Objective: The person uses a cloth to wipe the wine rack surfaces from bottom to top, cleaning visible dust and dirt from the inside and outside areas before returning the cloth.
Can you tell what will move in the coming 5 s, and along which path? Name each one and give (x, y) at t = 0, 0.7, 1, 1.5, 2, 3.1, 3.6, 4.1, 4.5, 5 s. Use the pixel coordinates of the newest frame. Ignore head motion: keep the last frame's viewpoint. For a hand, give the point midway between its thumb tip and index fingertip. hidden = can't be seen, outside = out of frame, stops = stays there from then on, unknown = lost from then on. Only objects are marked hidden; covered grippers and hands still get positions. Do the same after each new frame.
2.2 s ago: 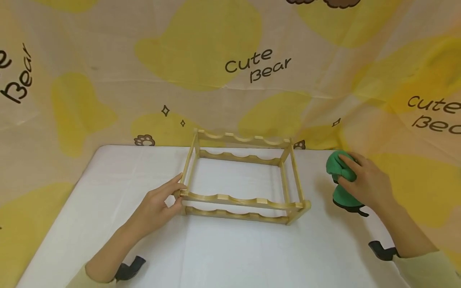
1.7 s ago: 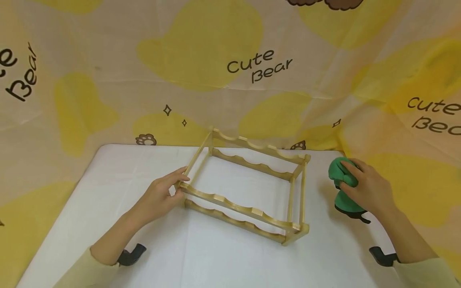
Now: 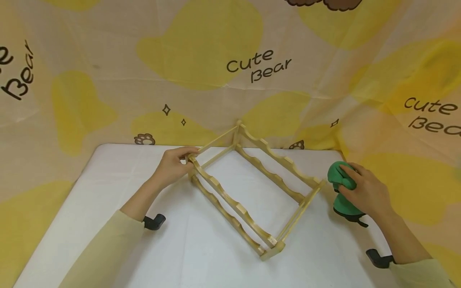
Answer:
wooden wine rack: (252, 190) (245, 188) (248, 188) (248, 187) (248, 186) (248, 186) (248, 186) (242, 185) (237, 181) (235, 179)
left hand: (192, 158) (186, 147) (190, 143) (191, 140) (207, 165) (241, 245) (236, 244) (219, 239) (206, 230) (197, 223)
right hand: (340, 176) (339, 177) (340, 177) (342, 179) (341, 179) (340, 181) (340, 182) (340, 182) (339, 182) (331, 182)

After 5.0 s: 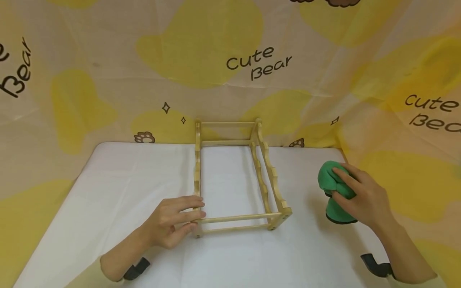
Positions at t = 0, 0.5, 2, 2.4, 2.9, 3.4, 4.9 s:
green cloth with black trim: (338, 191) (326, 199) (277, 248) (266, 249) (260, 246) (240, 244) (255, 246)
right hand: (332, 180) (322, 192) (272, 249) (256, 248) (247, 242) (224, 240) (237, 241)

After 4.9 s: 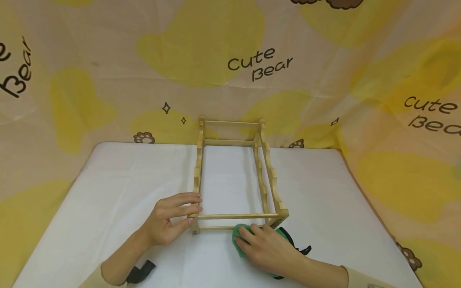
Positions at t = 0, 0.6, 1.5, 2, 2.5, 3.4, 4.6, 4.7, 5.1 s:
green cloth with black trim: (256, 247) (282, 248) (297, 237) (275, 234) (249, 232) (227, 233) (286, 233) (290, 233) (303, 232)
right hand: (238, 242) (265, 246) (283, 237) (261, 234) (236, 233) (210, 232) (271, 232) (274, 232) (288, 232)

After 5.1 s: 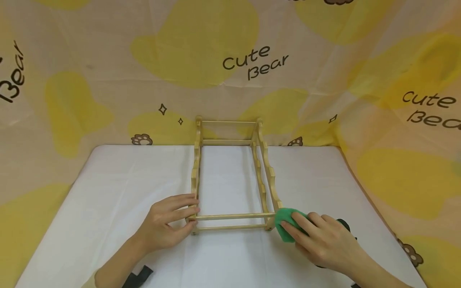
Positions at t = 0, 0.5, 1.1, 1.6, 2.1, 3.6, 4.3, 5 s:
wooden wine rack: (233, 177) (233, 177) (233, 178) (234, 182) (242, 191) (252, 190) (250, 185) (250, 178)
green cloth with black trim: (301, 231) (316, 226) (329, 212) (335, 209) (339, 207) (345, 207) stops
left hand: (195, 217) (196, 217) (193, 219) (188, 222) (188, 217) (193, 186) (186, 172) (188, 162)
right hand: (286, 231) (301, 224) (315, 202) (323, 198) (328, 194) (335, 193) stops

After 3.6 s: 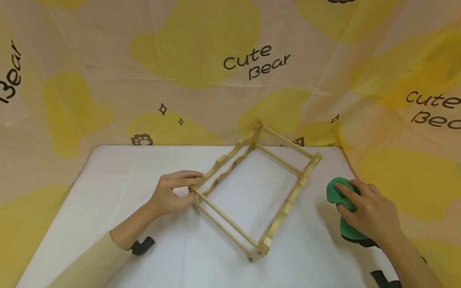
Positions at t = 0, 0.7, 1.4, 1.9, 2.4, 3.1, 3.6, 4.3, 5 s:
wooden wine rack: (253, 192) (251, 187) (251, 179) (252, 176) (252, 173) (251, 171) (251, 171) (251, 171) (249, 165)
green cloth with black trim: (348, 209) (350, 209) (349, 208) (349, 208) (349, 208) (346, 208) (347, 209) (346, 211) (333, 216)
left hand: (194, 187) (186, 173) (188, 163) (190, 156) (192, 147) (200, 165) (209, 195) (208, 202) (196, 188)
right hand: (337, 195) (341, 195) (339, 194) (338, 194) (339, 194) (336, 193) (337, 194) (335, 197) (320, 204)

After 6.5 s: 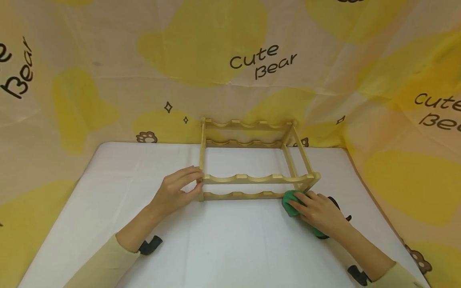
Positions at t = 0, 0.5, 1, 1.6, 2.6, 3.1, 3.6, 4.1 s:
green cloth with black trim: (304, 210) (291, 209) (277, 209) (257, 208) (223, 205) (233, 207) (250, 208) (273, 209)
right hand: (292, 209) (279, 208) (267, 210) (245, 209) (211, 202) (223, 206) (238, 206) (261, 207)

